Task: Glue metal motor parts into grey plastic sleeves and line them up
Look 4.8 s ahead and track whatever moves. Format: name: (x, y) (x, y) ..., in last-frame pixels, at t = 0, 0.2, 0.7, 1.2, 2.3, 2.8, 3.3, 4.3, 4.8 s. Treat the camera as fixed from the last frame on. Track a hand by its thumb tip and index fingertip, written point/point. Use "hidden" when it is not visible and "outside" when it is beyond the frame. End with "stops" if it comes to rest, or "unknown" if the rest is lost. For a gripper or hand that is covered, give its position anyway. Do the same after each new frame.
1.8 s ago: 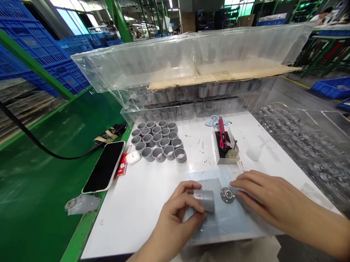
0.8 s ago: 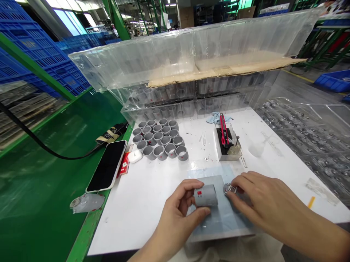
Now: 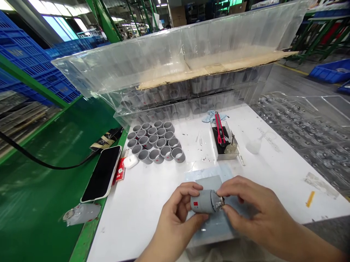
round metal motor part: (218, 201) (217, 203) (218, 204) (218, 204) (212, 205) (205, 205) (206, 206) (202, 205) (201, 207)
white glue squeeze bottle: (253, 146) (253, 146) (253, 146) (253, 146) (253, 146) (255, 144) (277, 179) (213, 193) (212, 196)
left hand: (208, 216)/(197, 197) (208, 216)/(195, 201) (206, 216)/(198, 199) (208, 217)/(200, 198) (208, 213)/(193, 186) (209, 213)/(204, 191) (214, 218)/(206, 191) (214, 216)/(205, 192) (211, 217)/(205, 195)
right hand: (230, 204)/(221, 196) (229, 206)/(221, 198) (230, 207)/(223, 200) (230, 207)/(223, 200) (218, 209)/(211, 205) (254, 149)/(258, 137) (253, 190)/(244, 174) (202, 206)/(203, 196) (205, 206)/(209, 204)

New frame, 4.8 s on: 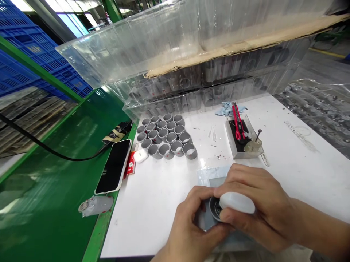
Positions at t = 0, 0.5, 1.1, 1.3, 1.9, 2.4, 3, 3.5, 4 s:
white glue squeeze bottle: (236, 203) (238, 200) (239, 203) (239, 201) (240, 203) (241, 206) (243, 205) stops
left hand: (229, 222)/(222, 197) (233, 225)/(221, 197) (237, 226)/(221, 195) (234, 224)/(221, 196) (236, 228)/(221, 198) (222, 226)/(224, 195) (231, 224)/(224, 199) (235, 225)/(221, 198) (235, 223)/(220, 196)
right hand: (228, 215)/(231, 212) (229, 213)/(229, 210) (230, 210)/(237, 214) (229, 213)/(225, 208) (230, 212)/(218, 200) (229, 216)/(221, 205) (230, 215)/(223, 206) (229, 212)/(223, 205) (231, 212)/(226, 204)

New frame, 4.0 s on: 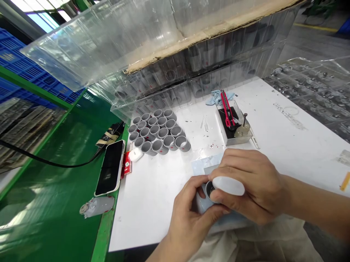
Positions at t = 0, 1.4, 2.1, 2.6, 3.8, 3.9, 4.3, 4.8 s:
left hand: (226, 206)/(213, 183) (226, 205)/(213, 180) (219, 202)/(212, 179) (219, 207)/(214, 180) (217, 202)/(214, 179) (222, 202)/(214, 181) (219, 201)/(215, 179) (218, 202)/(216, 176)
right hand: (217, 195)/(213, 189) (215, 197)/(217, 193) (215, 195)/(210, 186) (215, 194)/(208, 185) (215, 192)/(210, 185) (216, 192)/(211, 186) (214, 193)/(209, 185) (216, 191)/(209, 183)

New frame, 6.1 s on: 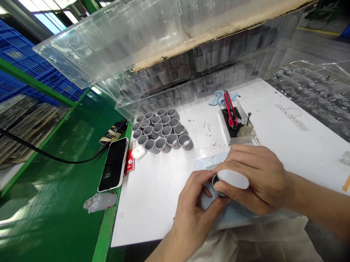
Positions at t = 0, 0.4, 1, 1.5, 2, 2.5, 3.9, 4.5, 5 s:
grey plastic sleeve: (219, 185) (218, 184) (219, 186) (210, 182) (210, 180) (210, 182) (208, 180) (216, 190) (218, 191)
round metal motor part: hidden hidden (219, 186) (211, 182) (210, 181) (210, 183) (208, 182) (215, 189) (216, 190)
white glue squeeze bottle: (232, 179) (233, 180) (329, 108) (270, 111) stops
thin metal pick tool: hidden hidden (256, 138) (256, 138) (254, 132) (257, 142) (273, 111) (253, 131) (240, 182)
left hand: (227, 195)/(218, 175) (225, 194)/(215, 175) (217, 197)/(216, 176) (206, 191)/(209, 173) (204, 191)/(208, 169) (212, 192)/(205, 166) (208, 188)/(206, 167) (215, 199)/(215, 176) (220, 202)/(217, 177)
right hand: (219, 185)/(215, 177) (218, 187)/(219, 178) (311, 109)/(321, 80) (281, 106)/(296, 84) (255, 118)/(254, 116) (278, 140)/(279, 130) (286, 103)/(292, 104) (254, 121)/(258, 121) (252, 181)/(249, 179)

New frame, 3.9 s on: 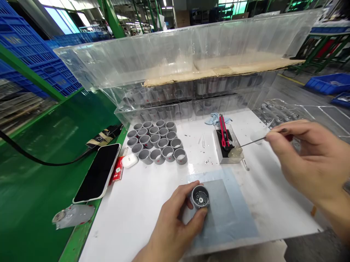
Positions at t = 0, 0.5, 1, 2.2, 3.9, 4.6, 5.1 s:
grey plastic sleeve: (200, 198) (208, 209) (210, 210) (208, 209) outside (68, 240) (68, 240)
round metal motor part: (201, 199) (207, 208) (208, 209) (206, 208) outside (46, 249) (46, 249)
thin metal pick tool: (259, 140) (243, 154) (230, 202) (262, 145) hidden hidden hidden
left hand: (199, 206)/(200, 184) (206, 219)/(208, 194) (210, 222)/(210, 195) (207, 218)/(210, 195) outside/(23, 255) outside/(26, 246) (181, 166)/(184, 162)
right hand: (269, 136)/(274, 137) (245, 146)/(248, 146) (242, 200)/(240, 199) (275, 142)/(286, 143) unknown

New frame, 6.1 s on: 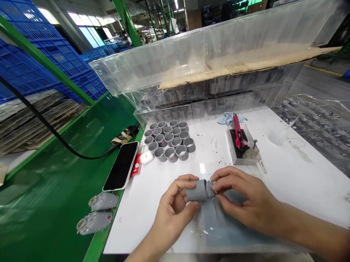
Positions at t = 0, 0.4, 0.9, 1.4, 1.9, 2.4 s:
left hand: (199, 202)/(195, 190) (200, 201)/(198, 181) (202, 202)/(197, 184) (203, 206)/(199, 191) (202, 202)/(198, 179) (203, 205)/(200, 185)

